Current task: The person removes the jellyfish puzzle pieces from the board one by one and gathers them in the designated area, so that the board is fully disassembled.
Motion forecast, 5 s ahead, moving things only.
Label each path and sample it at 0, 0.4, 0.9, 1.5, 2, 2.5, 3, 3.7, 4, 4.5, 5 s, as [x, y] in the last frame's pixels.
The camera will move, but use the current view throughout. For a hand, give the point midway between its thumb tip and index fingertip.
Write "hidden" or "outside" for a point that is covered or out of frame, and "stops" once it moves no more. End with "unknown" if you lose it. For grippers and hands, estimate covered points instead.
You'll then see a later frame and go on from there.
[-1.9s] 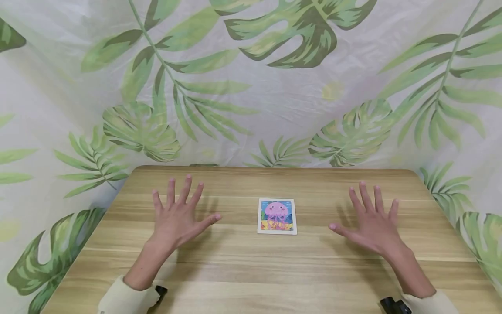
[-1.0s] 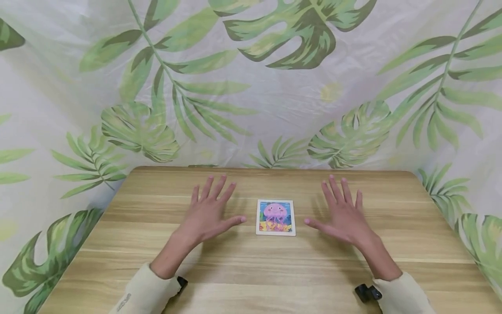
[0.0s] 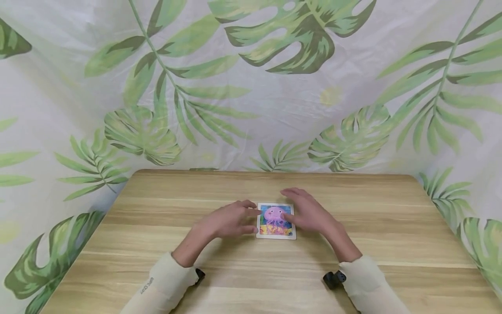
left hand: [250, 221] [252, 224] [251, 226] [251, 226] [251, 229] stops
right hand: [272, 202] [266, 203] [260, 205] [260, 207] [260, 208] [260, 207] [261, 206] [260, 209] [259, 207] [258, 206] [262, 204]

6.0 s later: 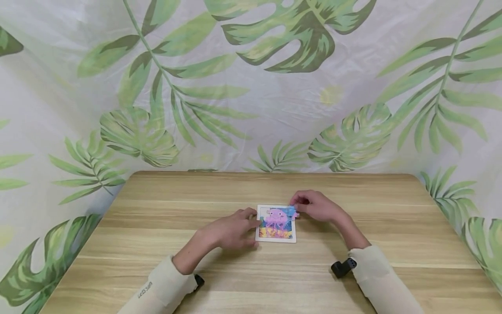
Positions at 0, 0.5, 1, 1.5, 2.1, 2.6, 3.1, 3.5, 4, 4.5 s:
blue corner puzzle piece with pink patch: [293, 212] [305, 213] stops
right hand: [284, 206] [295, 207] [295, 206] [293, 203] [294, 203] [292, 203] [280, 205] [271, 207] [267, 211] [267, 213]

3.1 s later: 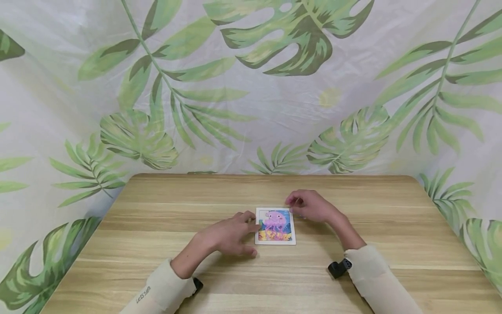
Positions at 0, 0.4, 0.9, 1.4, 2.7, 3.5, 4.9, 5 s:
pink jellyfish face puzzle piece: [275, 215] [275, 215] [275, 215] [275, 216] [275, 215] [274, 214] [311, 214] [314, 214]
right hand: [279, 207] [270, 209] [266, 213] [266, 214] [267, 211] [266, 210] [304, 208] [307, 209]

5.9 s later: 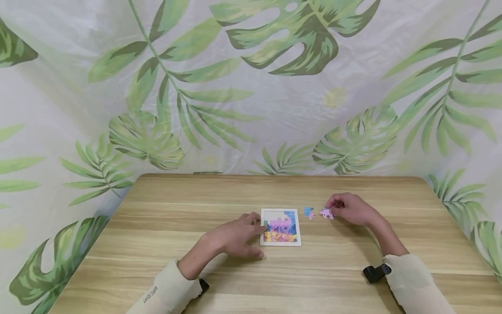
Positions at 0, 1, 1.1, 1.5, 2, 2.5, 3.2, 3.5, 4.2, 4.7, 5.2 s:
right hand: [318, 209] [315, 210] [315, 210] [315, 209] [305, 208] [288, 213] [280, 217] stops

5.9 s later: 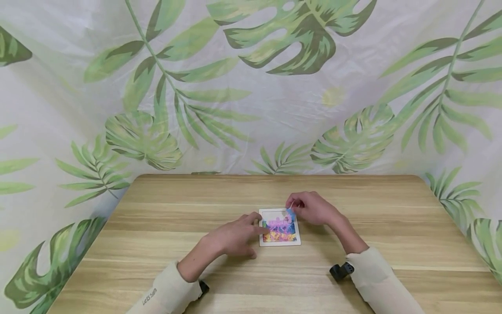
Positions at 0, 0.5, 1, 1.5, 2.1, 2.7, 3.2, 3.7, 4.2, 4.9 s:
blue corner puzzle piece with pink tab: [291, 215] [302, 214] [318, 214] [334, 215] [341, 216] [339, 215] stops
right hand: [281, 208] [292, 207] [307, 207] [323, 208] [328, 210] [325, 208] [322, 207] [325, 210] [323, 208] [292, 211]

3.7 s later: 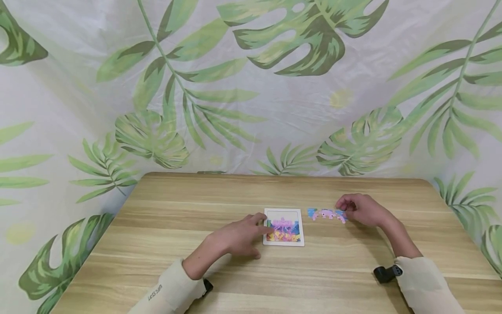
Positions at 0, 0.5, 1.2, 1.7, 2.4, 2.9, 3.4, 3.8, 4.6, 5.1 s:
right hand: [330, 211] [328, 210] [297, 212] [276, 217] [267, 223] [270, 224] [271, 223] [269, 222] [266, 219] [265, 219]

